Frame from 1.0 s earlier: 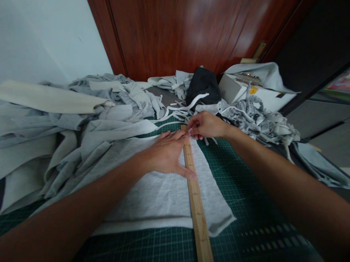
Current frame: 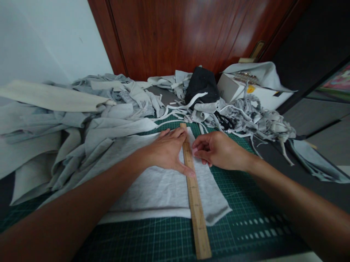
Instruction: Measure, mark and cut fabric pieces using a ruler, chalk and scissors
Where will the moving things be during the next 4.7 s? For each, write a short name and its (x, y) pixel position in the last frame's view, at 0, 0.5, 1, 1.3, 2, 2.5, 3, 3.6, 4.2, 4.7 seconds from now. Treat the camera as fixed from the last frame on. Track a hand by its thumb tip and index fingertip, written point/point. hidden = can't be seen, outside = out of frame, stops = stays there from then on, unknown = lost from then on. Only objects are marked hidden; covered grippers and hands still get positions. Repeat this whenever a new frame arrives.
pink tailor's chalk: (194, 151) (194, 156) (200, 182) (203, 196) (218, 188) (210, 196) (210, 207) (209, 204) (208, 180) (199, 157)
right hand: (196, 153)/(194, 155) (197, 160)/(194, 162) (202, 184)/(200, 190) (205, 201)/(205, 210) (214, 192)/(216, 197) (208, 196)/(209, 199) (209, 212)/(207, 215) (208, 204)/(214, 226) (205, 184)/(203, 182) (198, 160)/(196, 159)

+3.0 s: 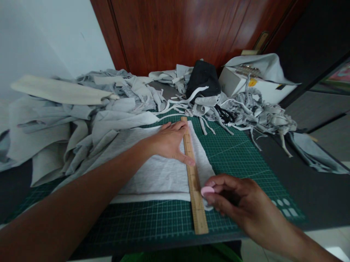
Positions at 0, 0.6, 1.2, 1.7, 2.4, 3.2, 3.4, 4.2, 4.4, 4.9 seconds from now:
pink tailor's chalk: (207, 191) (207, 189) (207, 167) (198, 148) (194, 143) (200, 176) (201, 183) (208, 212) (211, 202) (208, 200)
right hand: (207, 195)/(205, 198) (206, 188)/(211, 207) (203, 170)/(202, 170) (197, 150)/(196, 149) (195, 144)/(193, 144) (203, 179)/(201, 185) (205, 188)/(203, 195) (210, 221)/(211, 228) (211, 206)/(209, 211) (209, 206)/(207, 208)

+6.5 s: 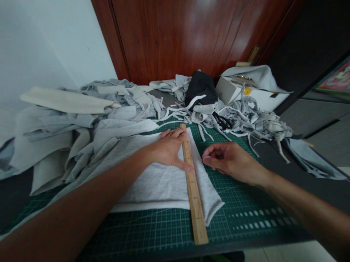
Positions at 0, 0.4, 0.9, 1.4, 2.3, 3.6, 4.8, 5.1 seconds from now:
wooden ruler: (191, 177) (190, 178) (199, 173) (226, 145) stops
light grey fabric piece: (153, 178) (153, 178) (153, 178) (153, 178) (171, 173) (165, 172) (165, 189) (163, 172)
pink tailor's chalk: (206, 159) (199, 147) hidden hidden hidden hidden hidden hidden
left hand: (194, 173)/(188, 132) (192, 171)/(188, 133) (186, 157)/(191, 135) (181, 209)/(193, 220) (161, 186)/(161, 162) (171, 146)/(176, 137) (186, 164)/(185, 140) (143, 239)/(154, 173)
right hand: (201, 160)/(205, 162) (195, 150)/(196, 152) (191, 162)/(199, 171) (219, 139)/(224, 145) (195, 151)/(198, 156) (209, 194)/(192, 156) (223, 231)/(201, 161) (207, 208)/(201, 163)

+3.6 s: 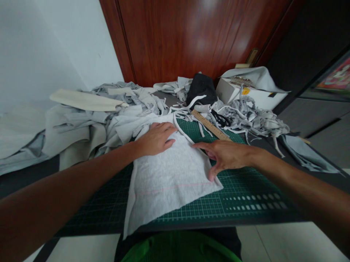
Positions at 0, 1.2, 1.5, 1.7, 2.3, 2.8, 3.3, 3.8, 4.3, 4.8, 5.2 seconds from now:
light grey fabric piece: (167, 164) (167, 177) (166, 163) (165, 164) (163, 165) (163, 174) (165, 168) (164, 180) (161, 175) (157, 175) (175, 162)
left hand: (172, 140)/(177, 133) (186, 155)/(185, 135) (149, 214)/(158, 160) (130, 223)/(142, 164) (131, 179)/(128, 168) (171, 149)/(172, 138) (162, 151)/(158, 136) (167, 161)/(169, 145) (155, 154)/(158, 140) (121, 160)/(128, 148) (151, 137)/(159, 139)
right hand: (205, 180)/(191, 149) (217, 210)/(199, 154) (203, 190)/(199, 155) (207, 185)/(200, 155) (211, 187)/(201, 156) (214, 188)/(201, 162) (199, 171)/(198, 157) (189, 129)/(193, 132) (201, 124)/(203, 128) (193, 128)/(195, 129) (233, 152)/(232, 150)

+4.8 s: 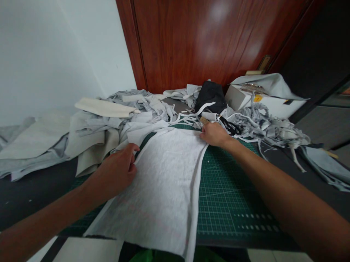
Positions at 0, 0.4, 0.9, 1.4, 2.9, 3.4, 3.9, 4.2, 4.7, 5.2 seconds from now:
light grey fabric piece: (164, 180) (182, 169) (190, 172) (195, 172) (196, 168) (197, 168) (204, 171) (208, 172) (205, 173) (209, 171)
left hand: (132, 164)/(138, 153) (160, 143)/(168, 145) (192, 195)/(202, 176) (186, 246)/(197, 222) (149, 191)/(152, 195) (148, 201)/(157, 200) (174, 160)/(183, 157) (185, 163)/(189, 151) (199, 173)/(194, 150) (204, 187)/(194, 149)
right hand: (202, 134)/(204, 135) (244, 162)/(244, 160) (189, 153)/(186, 157) (210, 162)/(211, 156) (209, 178)/(214, 141) unknown

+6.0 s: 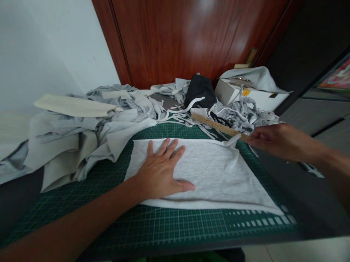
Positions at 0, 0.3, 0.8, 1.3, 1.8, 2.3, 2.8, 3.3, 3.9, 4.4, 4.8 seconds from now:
wooden ruler: (232, 132) (221, 146) (188, 182) (188, 178) (187, 175) (188, 175) (187, 175) (189, 177) (193, 164) (196, 154) (204, 154)
light grey fabric piece: (200, 171) (200, 171) (200, 171) (200, 171) (200, 171) (200, 171) (200, 171) (201, 171) (190, 171) (188, 170) (191, 166)

